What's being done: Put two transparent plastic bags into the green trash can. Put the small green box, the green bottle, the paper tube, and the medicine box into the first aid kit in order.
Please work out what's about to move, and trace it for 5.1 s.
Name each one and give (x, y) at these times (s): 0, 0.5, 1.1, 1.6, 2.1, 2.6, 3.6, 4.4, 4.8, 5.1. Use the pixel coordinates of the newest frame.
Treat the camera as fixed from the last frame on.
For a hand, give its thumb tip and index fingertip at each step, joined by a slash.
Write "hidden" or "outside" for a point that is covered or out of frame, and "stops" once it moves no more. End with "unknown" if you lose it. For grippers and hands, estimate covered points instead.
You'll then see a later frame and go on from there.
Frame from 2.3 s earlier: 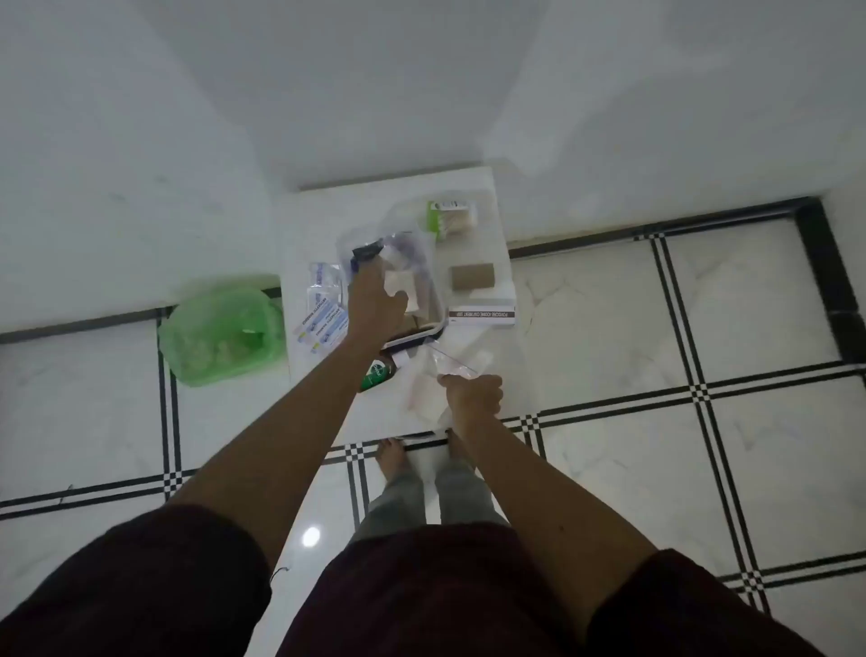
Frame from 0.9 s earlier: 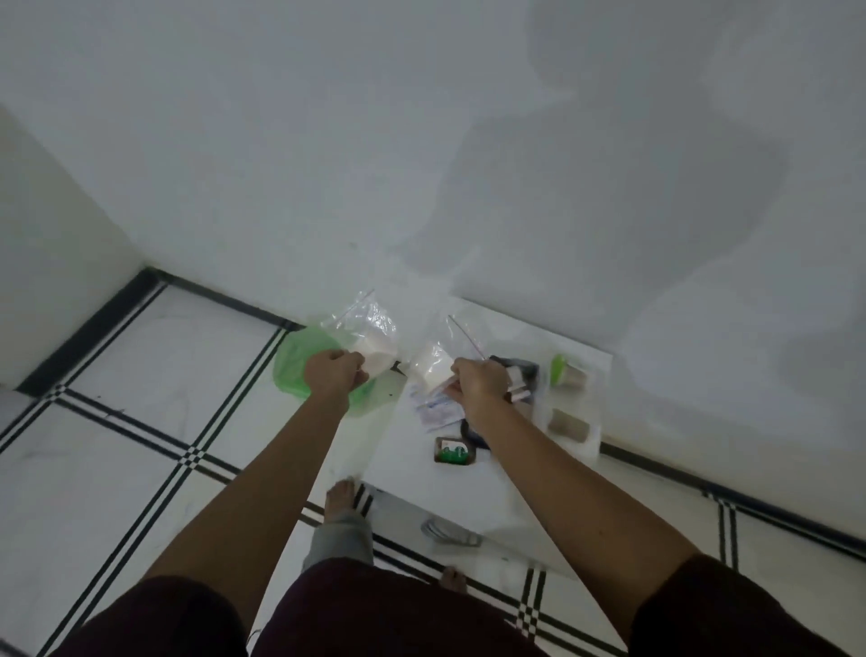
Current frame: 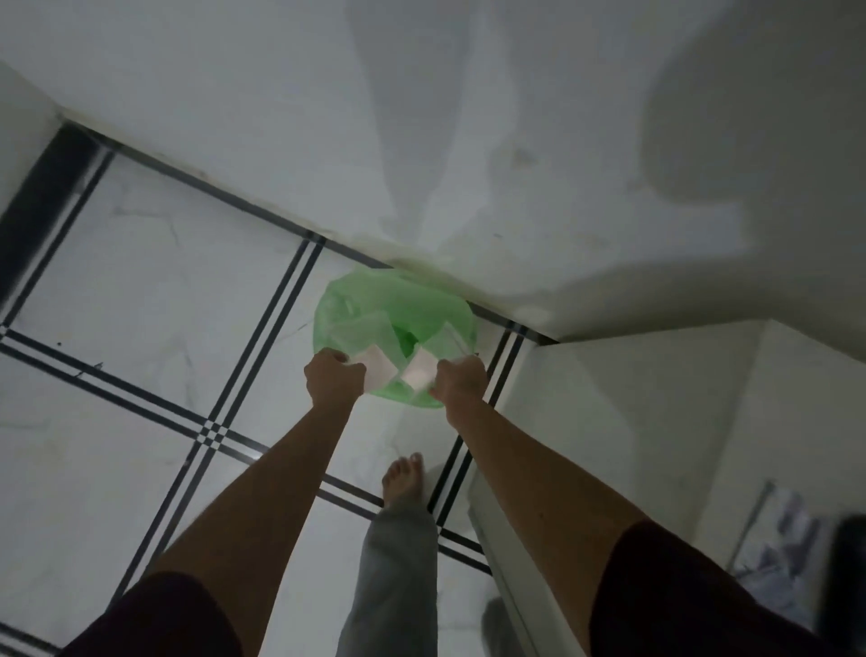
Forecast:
blue and white medicine packet: (756, 626) (756, 626) (756, 626) (756, 626) (756, 626) (756, 626) (756, 626) (756, 626) (760, 622) (711, 573)
left hand: (362, 372)/(346, 361) (422, 415)/(411, 394) outside outside outside outside outside outside outside outside/(740, 583)
right hand: (437, 373)/(448, 370) (498, 430)/(497, 422) outside outside outside outside outside outside outside outside

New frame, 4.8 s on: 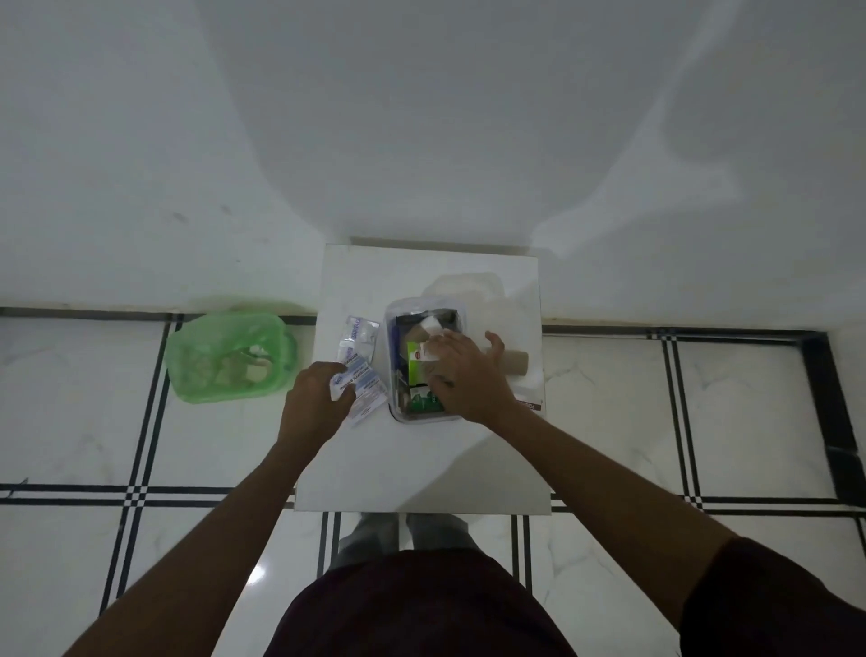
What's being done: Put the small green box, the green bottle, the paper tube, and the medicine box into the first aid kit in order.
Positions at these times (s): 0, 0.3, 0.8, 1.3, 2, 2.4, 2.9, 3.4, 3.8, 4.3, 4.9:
brown paper tube: (510, 363) (507, 363) (501, 364) (449, 366) (435, 373) (438, 374) (444, 374) (444, 374) (444, 374) (444, 374) hidden
blue and white medicine packet: (359, 383) (356, 379) (361, 390) (347, 380) (437, 288) (442, 308) (450, 312) (419, 332) stops
silver blister pack: (359, 339) (359, 339) (359, 339) (359, 339) (359, 339) (359, 339) (359, 339) (358, 342) (362, 343) (338, 356) (329, 364)
white medicine box with dark red stripe: (529, 405) (529, 405) (529, 405) (529, 405) (529, 405) (529, 405) (514, 401) (497, 397) (497, 380) (492, 373) (360, 407)
left hand: (351, 389)/(346, 375) (359, 403)/(330, 366) (356, 409)/(344, 401) (331, 386)/(326, 395) (412, 298)/(411, 298) (402, 343)/(416, 331) (429, 312)/(428, 317) (358, 358)/(337, 348) (371, 359)/(350, 361) (340, 352)/(336, 355) (336, 342)/(336, 343)
right hand: (434, 371)/(431, 346) (483, 329)/(478, 308) (518, 374)/(507, 358) (457, 379)/(453, 349) (454, 391)/(450, 379) (452, 394)/(448, 381) (471, 365)/(466, 356) (505, 415)/(505, 395) (501, 399)/(511, 393) (491, 370)/(509, 367) (392, 358)/(412, 373)

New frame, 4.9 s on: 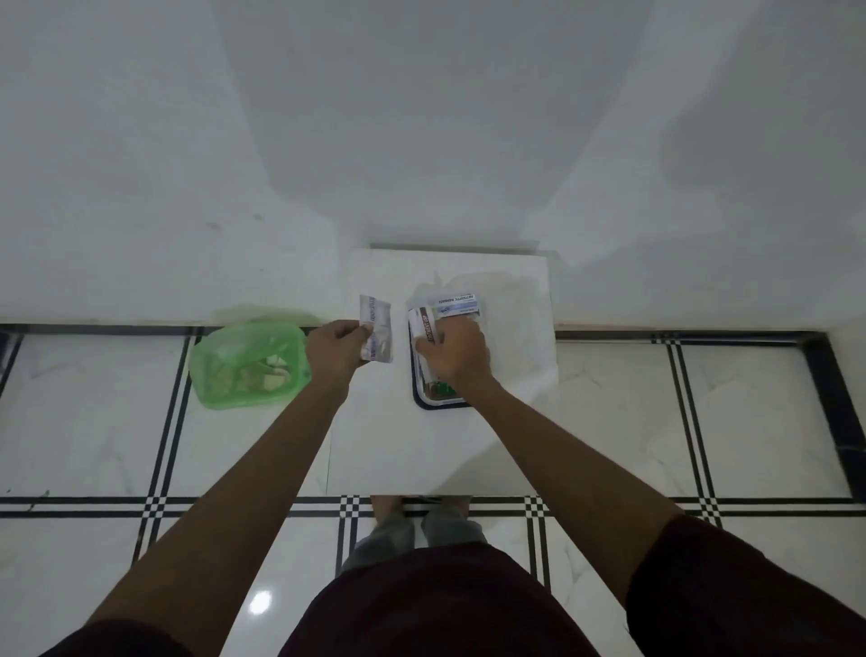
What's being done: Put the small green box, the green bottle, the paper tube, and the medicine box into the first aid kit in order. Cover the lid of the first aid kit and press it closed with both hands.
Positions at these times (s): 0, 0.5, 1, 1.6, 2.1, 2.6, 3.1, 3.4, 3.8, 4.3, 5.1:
silver blister pack: (375, 329) (377, 332) (478, 320) (490, 342) (490, 342) (490, 342) hidden hidden hidden hidden hidden
white medicine box with dark red stripe: (425, 332) (418, 333) (474, 312) (474, 312) (474, 312) (474, 312) (474, 312) hidden hidden hidden hidden
clear first aid kit container: (447, 348) (447, 348) (447, 348) (447, 348) (423, 347) (404, 354) (428, 354) hidden hidden hidden hidden
black lid with first aid label: hidden hidden hidden hidden (469, 355) (467, 351) (470, 332) (447, 345) (442, 347) stops
left hand: (369, 327)/(368, 329) (373, 335)/(374, 335) (444, 346)/(448, 349) (422, 369)/(401, 354) (388, 384)/(397, 368) (372, 391)/(377, 371) (411, 384)/(404, 368) (405, 350)/(402, 355) (409, 365)/(399, 356) (406, 374)/(396, 367) (405, 345)/(407, 368)
right hand: (420, 340)/(440, 353) (439, 381)/(441, 366) (490, 335)/(477, 348) (493, 354)/(493, 349) (469, 381)/(493, 390) (494, 372)/(501, 377) (435, 365)/(448, 340) (406, 382)/(407, 362) (479, 352)/(487, 354) (476, 354)/(484, 363) (463, 351)/(475, 351)

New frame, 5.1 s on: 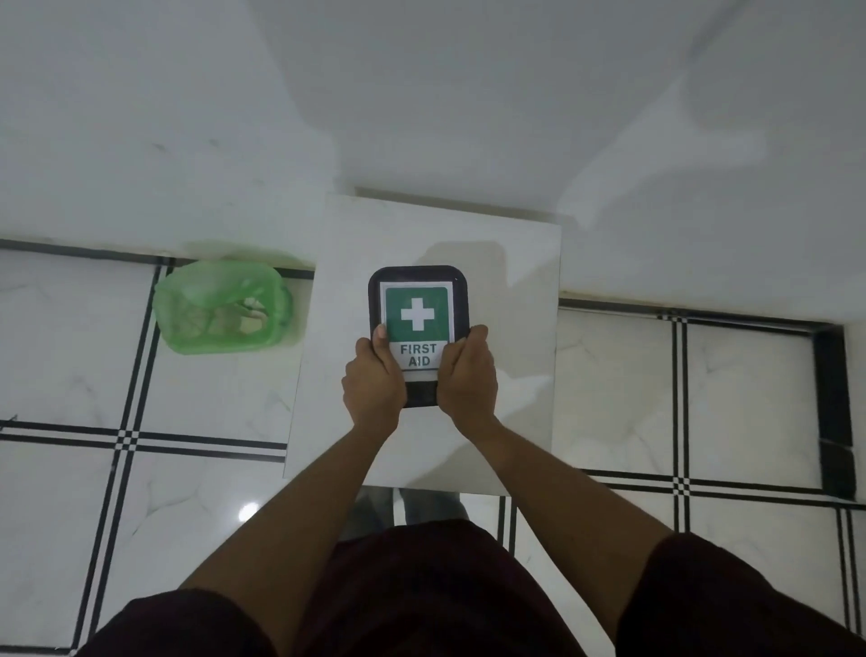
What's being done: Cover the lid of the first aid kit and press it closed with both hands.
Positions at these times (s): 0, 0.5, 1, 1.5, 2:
left hand: (379, 329)/(381, 352) (372, 294)/(375, 320) (407, 305)/(382, 268) (411, 297)/(387, 263) (399, 312)/(378, 273)
right hand: (449, 338)/(463, 339) (459, 326)/(462, 347) (415, 312)/(444, 272) (413, 312)/(443, 277) (434, 302)/(454, 271)

